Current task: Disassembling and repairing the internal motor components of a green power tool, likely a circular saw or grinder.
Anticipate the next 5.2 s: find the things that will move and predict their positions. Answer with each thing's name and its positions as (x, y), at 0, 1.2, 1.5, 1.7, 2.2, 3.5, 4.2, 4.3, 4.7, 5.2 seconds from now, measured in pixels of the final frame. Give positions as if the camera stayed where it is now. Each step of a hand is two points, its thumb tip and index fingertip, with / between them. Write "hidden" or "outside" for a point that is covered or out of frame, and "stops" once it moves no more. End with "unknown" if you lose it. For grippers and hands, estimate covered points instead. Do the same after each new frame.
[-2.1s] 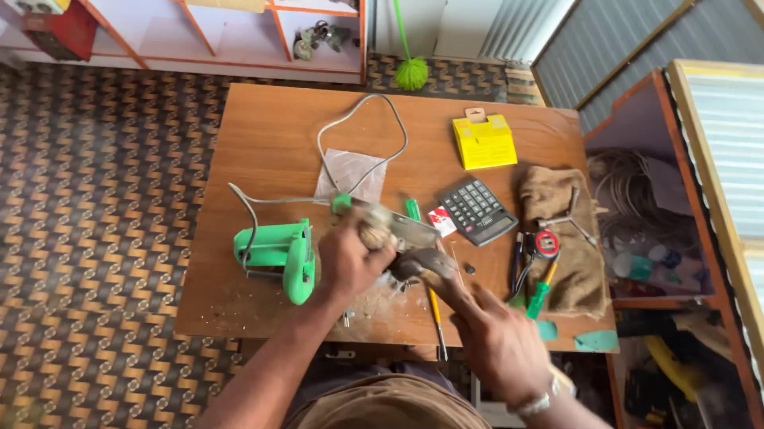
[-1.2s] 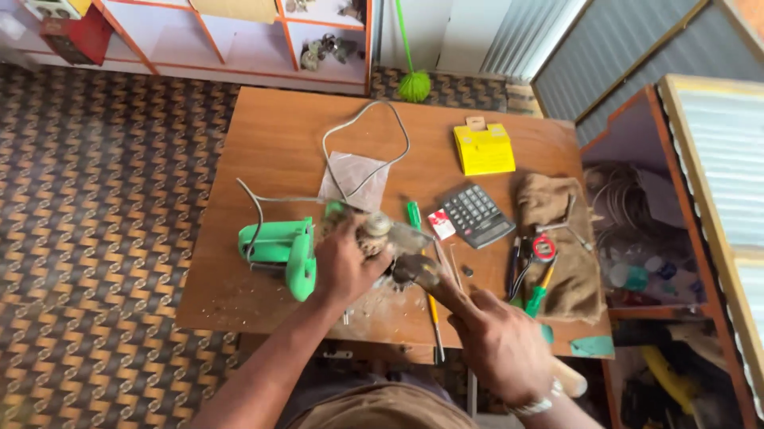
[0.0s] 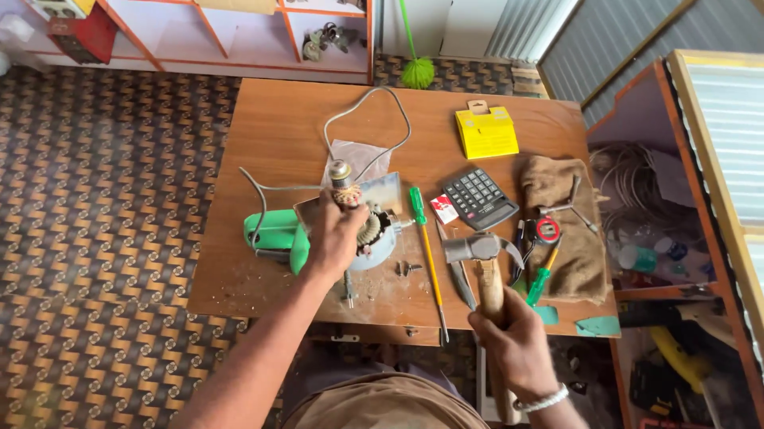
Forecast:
claw hammer with wooden handle: (491, 292) (439, 256) (469, 261) (435, 281) (422, 271) (518, 258) (519, 268) stops
motor armature with white fan: (351, 203) (396, 227) (362, 188) (359, 186) (353, 178) (321, 226) (396, 242) (403, 243) (441, 277) (399, 355)
metal saw gear housing with blade and base plate: (368, 230) (380, 282) (370, 237) (365, 238) (363, 238) stops
wooden desk drawer: (344, 335) (344, 335) (344, 335) (344, 335) (344, 335) (344, 335) (344, 335) (344, 335) (344, 335) (329, 325)
left hand: (365, 208)/(354, 196) (419, 223)/(408, 217) (387, 178)/(375, 176) (382, 179)/(364, 171) (376, 171)/(359, 167) (295, 189)/(318, 211) (377, 212)/(400, 240) (383, 215)/(410, 246) (340, 356)/(337, 359) (312, 363)/(310, 312)
right hand: (472, 317)/(480, 308) (436, 231)/(428, 219) (446, 262)/(461, 248) (407, 289)/(425, 250) (388, 285)/(400, 238) (506, 274)/(521, 247) (405, 282)/(414, 243) (424, 274)/(426, 246) (475, 309)/(469, 289) (450, 402)/(418, 362)

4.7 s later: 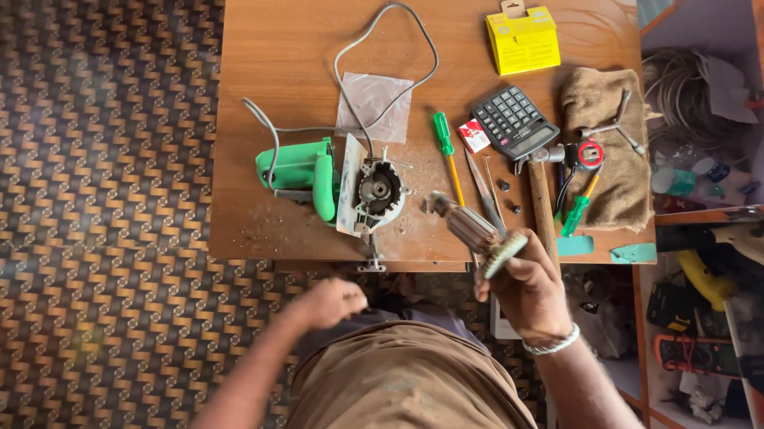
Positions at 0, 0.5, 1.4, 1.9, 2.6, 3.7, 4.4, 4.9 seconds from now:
motor armature with white fan: (474, 230) (436, 314) (393, 374) (384, 376) (367, 365) (421, 346) (321, 354) (240, 320)
wooden desk drawer: (370, 267) (355, 266) (358, 277) (355, 286) (370, 290) stops
left hand: (364, 303)/(360, 304) (333, 305)/(326, 258) (320, 340)/(322, 294) (311, 357)/(316, 317) outside (423, 324)/(426, 308) (311, 317)/(326, 311) (239, 272)/(251, 273)
right hand: (513, 263)/(504, 241) (493, 361)/(454, 319) (433, 394)/(402, 381) (432, 394)/(401, 391) (379, 355)/(379, 346) (436, 311)/(425, 323) (374, 333)/(351, 339) (277, 340)/(278, 318)

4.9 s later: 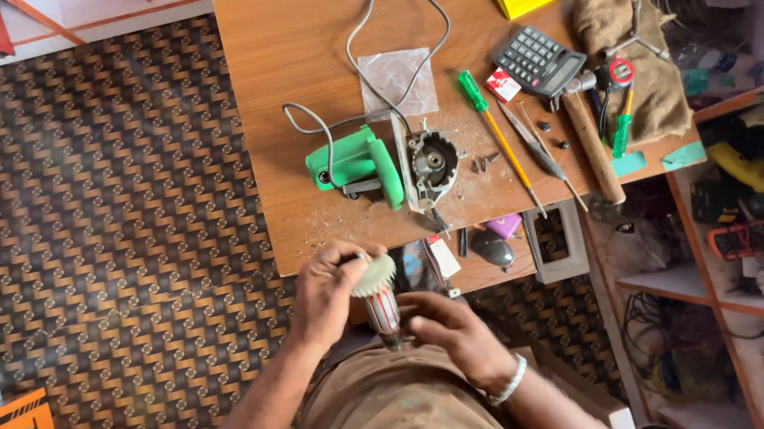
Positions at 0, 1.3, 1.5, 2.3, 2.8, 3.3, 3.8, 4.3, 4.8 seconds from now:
motor armature with white fan: (381, 307) (353, 276) (359, 262) (337, 227) (356, 213) (354, 216) (353, 220) (351, 223) (328, 231)
metal saw gear housing with blade and base plate: (429, 161) (429, 161) (429, 161) (502, 119) (618, 48) (640, 48) (652, 63) (602, 112) (537, 206)
left hand: (361, 263)/(372, 259) (349, 225)/(357, 230) (366, 222)/(373, 225) (386, 229)/(380, 228) (399, 216)/(395, 215) (349, 203)/(369, 197) (401, 219)/(385, 215) (403, 216)/(395, 208) (375, 223)/(373, 207)
right hand: (415, 318)/(401, 300) (428, 236)/(424, 234) (445, 170)/(452, 168) (536, 136)/(531, 117) (729, 53)/(618, 28) outside/(629, 48) outside/(629, 60) (730, 147)/(600, 111) (628, 257)/(554, 195)

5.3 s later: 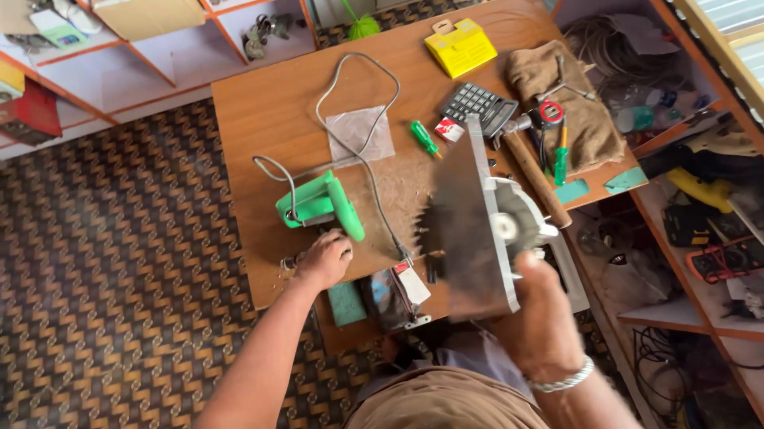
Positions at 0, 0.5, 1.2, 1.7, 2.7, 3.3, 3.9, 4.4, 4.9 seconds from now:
motor armature with white fan: (304, 260) (309, 251) (326, 251) stops
metal saw gear housing with blade and base plate: (492, 226) (522, 223) (511, 204) (521, 213) (535, 220) (549, 230) (489, 232) (491, 255) (501, 264)
left hand: (351, 253)/(349, 250) (347, 248)/(349, 240) (372, 254)/(366, 253) (372, 248)/(368, 252) (423, 282)/(426, 277) (426, 274)/(429, 281) (417, 292)/(457, 259) (481, 264)/(517, 204) (469, 225)/(505, 201)
right hand: (521, 254)/(481, 242) (558, 241)/(520, 241) (542, 213)/(517, 226) (551, 222)/(531, 236) (565, 231)/(540, 238) (575, 245)/(554, 247) (537, 292)/(580, 191) (533, 275)/(539, 279) (530, 314)/(543, 301)

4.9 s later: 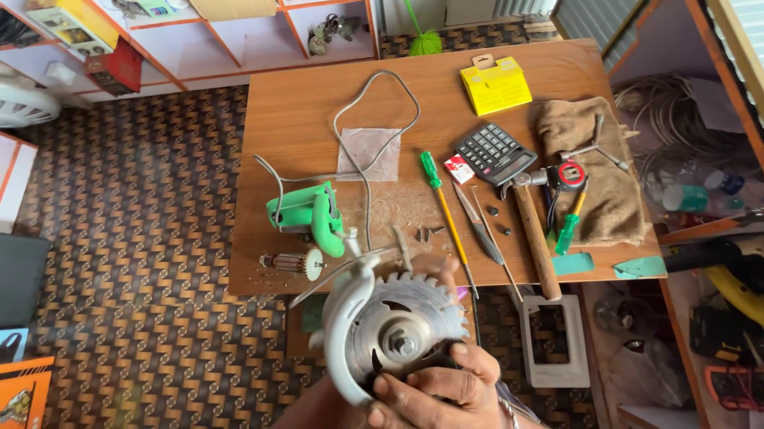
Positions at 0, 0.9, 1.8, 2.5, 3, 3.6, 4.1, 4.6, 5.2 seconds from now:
metal saw gear housing with blade and base plate: (384, 331) (424, 340) (411, 287) (397, 276) (429, 267) (436, 271) (404, 265) (375, 259) (355, 267)
left hand: (377, 279)/(439, 262) (428, 270)/(476, 255) (406, 243)/(455, 249) (407, 257)/(415, 248) (412, 280)/(399, 281) (444, 313)/(415, 295) (415, 321)/(378, 285) (403, 353)/(343, 293) (369, 375)/(317, 295)

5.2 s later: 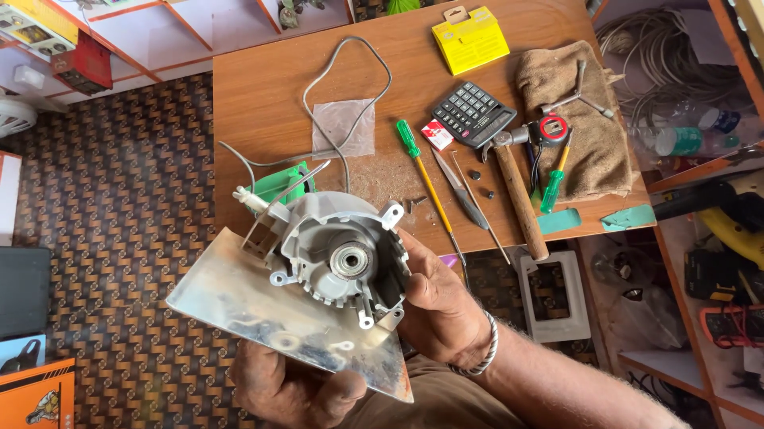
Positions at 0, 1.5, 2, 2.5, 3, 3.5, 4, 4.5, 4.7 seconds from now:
metal saw gear housing with blade and base plate: (328, 272) (320, 283) (310, 317) (272, 351) (239, 351) (204, 357) (209, 354) (216, 347) (206, 351)
left hand: (350, 384)/(292, 304) (269, 331)/(253, 287) (269, 362)/(299, 311) (220, 382)/(257, 347) (187, 375)/(223, 345) (151, 375)/(199, 351) (157, 370)/(198, 351) (169, 359)/(211, 344) (157, 365)/(203, 347)
right hand: (421, 284)/(356, 228) (383, 279)/(341, 254) (353, 309)/(335, 284) (385, 338)/(389, 322) (383, 305)/(384, 301) (372, 271)/(377, 270) (383, 275)/(390, 279) (310, 271)/(311, 268) (298, 252)/(297, 249)

